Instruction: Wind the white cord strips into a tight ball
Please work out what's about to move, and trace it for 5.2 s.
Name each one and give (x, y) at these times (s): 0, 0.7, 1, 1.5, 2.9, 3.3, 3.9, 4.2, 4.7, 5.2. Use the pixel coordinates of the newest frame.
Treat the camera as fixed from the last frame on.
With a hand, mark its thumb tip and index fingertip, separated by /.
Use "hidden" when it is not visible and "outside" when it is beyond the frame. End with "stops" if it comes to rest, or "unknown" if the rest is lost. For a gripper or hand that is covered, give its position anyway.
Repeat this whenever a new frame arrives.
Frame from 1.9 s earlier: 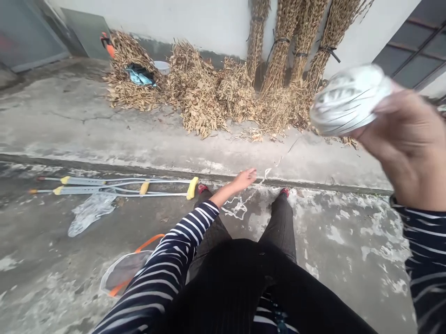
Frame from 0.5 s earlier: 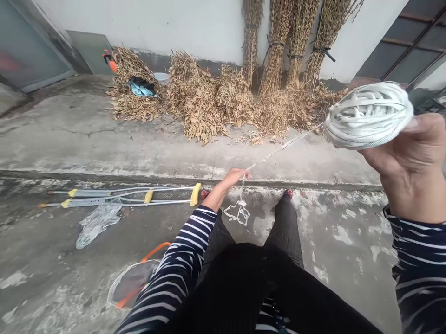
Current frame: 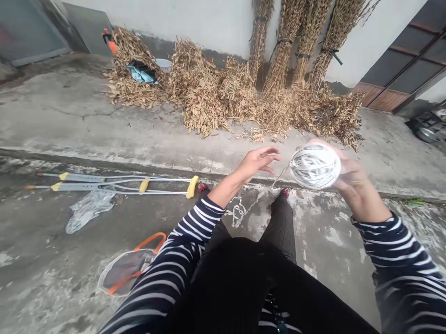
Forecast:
ball of white cord: (315, 166) (300, 189) (294, 194) (298, 198) (311, 139) (327, 110) (295, 124) (294, 124) (304, 94) (262, 172)
left hand: (274, 159)/(278, 153) (275, 177)/(277, 183) (271, 176)/(273, 182) (266, 179)/(265, 185) (290, 204)/(282, 210) (267, 165)/(269, 165) (281, 153)/(281, 158) (266, 163)/(267, 167) (265, 156)/(264, 160) (254, 158)/(254, 165)
right hand: (331, 167)/(310, 144) (312, 192)/(298, 173) (308, 199)/(293, 177) (310, 213)/(297, 177) (308, 162)/(317, 114) (324, 134)/(338, 78) (293, 140)/(297, 106) (289, 139)/(296, 109) (293, 121)/(306, 76) (263, 181)/(257, 161)

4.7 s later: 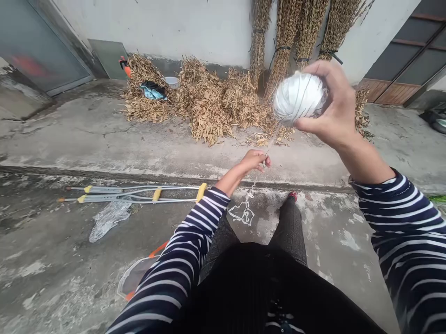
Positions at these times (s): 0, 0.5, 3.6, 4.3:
ball of white cord: (299, 98) (266, 175) hidden (312, 184)
left hand: (268, 159)/(267, 163) (257, 162)/(257, 169) (267, 177)/(269, 169) (267, 167)/(262, 178)
right hand: (291, 125)/(300, 82) (268, 184)/(261, 165) unknown

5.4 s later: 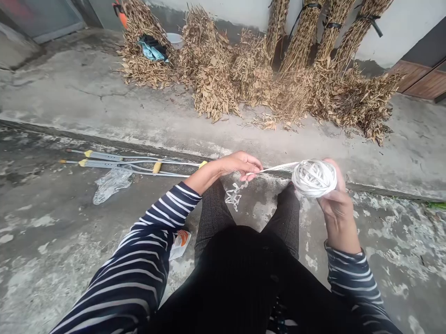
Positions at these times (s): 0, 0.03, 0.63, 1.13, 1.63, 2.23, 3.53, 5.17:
ball of white cord: (314, 178) (315, 178) (334, 178) (412, 142) (300, 189) (299, 179) (308, 150) (338, 191)
left hand: (260, 174)/(261, 175) (260, 177)/(261, 177) (257, 166)/(249, 172) (244, 165)/(237, 168) (293, 184)/(298, 177) (265, 171)/(269, 175) (279, 188)/(278, 193) (236, 98)/(230, 103)
right hand: (318, 192)/(322, 163) (319, 191)/(324, 162) (346, 192)/(342, 155) (427, 154)/(427, 122) (310, 199)/(305, 171) (305, 191)/(306, 165) (300, 161)/(311, 142) (333, 198)/(330, 184)

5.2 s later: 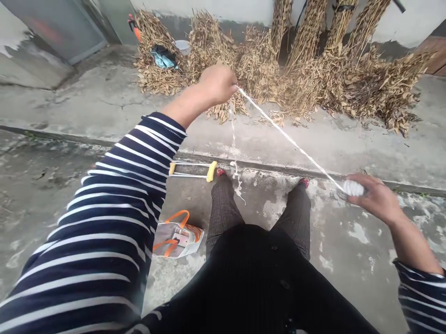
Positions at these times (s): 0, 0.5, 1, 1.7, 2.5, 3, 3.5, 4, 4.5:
ball of white cord: (353, 188) (374, 214) (357, 219) (318, 212) (308, 200) (303, 207) (305, 202) (306, 183) (295, 184)
right hand: (347, 196)/(344, 181) (383, 220)/(366, 196) (373, 223)/(344, 195) (332, 215)/(304, 195) (316, 203)/(296, 185) (316, 212)/(289, 191) (312, 205)/(293, 188) (307, 194)/(296, 174) (293, 192)/(290, 174)

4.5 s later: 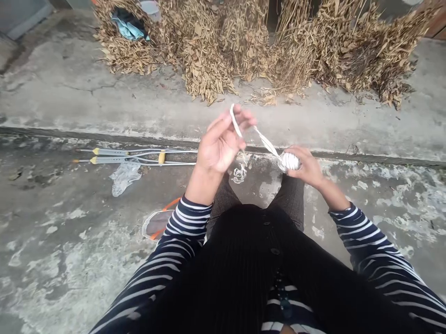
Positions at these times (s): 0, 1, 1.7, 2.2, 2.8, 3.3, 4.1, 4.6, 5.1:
ball of white cord: (289, 162) (272, 178) (281, 175) (294, 160) (327, 83) (401, 38) (370, 91) (303, 115) (298, 114)
left hand: (228, 112)/(244, 109) (248, 130)/(249, 126) (257, 165)/(254, 167) (259, 159)/(260, 162) (257, 157)/(258, 163) (218, 80)/(230, 104) (243, 127)/(241, 122) (296, 131)/(294, 131) (279, 135)/(280, 141)
right hand: (287, 170)/(284, 152) (280, 184)/(271, 160) (292, 180)/(284, 156) (304, 169)/(303, 138) (328, 90)/(342, 35) (398, 48)/(438, 12) (379, 93)/(382, 72) (306, 114)/(307, 96) (298, 114)/(302, 95)

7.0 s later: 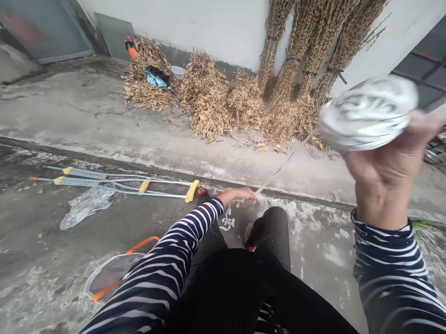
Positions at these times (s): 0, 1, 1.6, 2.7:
ball of white cord: hidden (290, 152) (260, 192) (281, 213)
left hand: (255, 198)/(256, 199) (265, 206)/(267, 207) (255, 161)/(262, 160) (253, 189)/(249, 192)

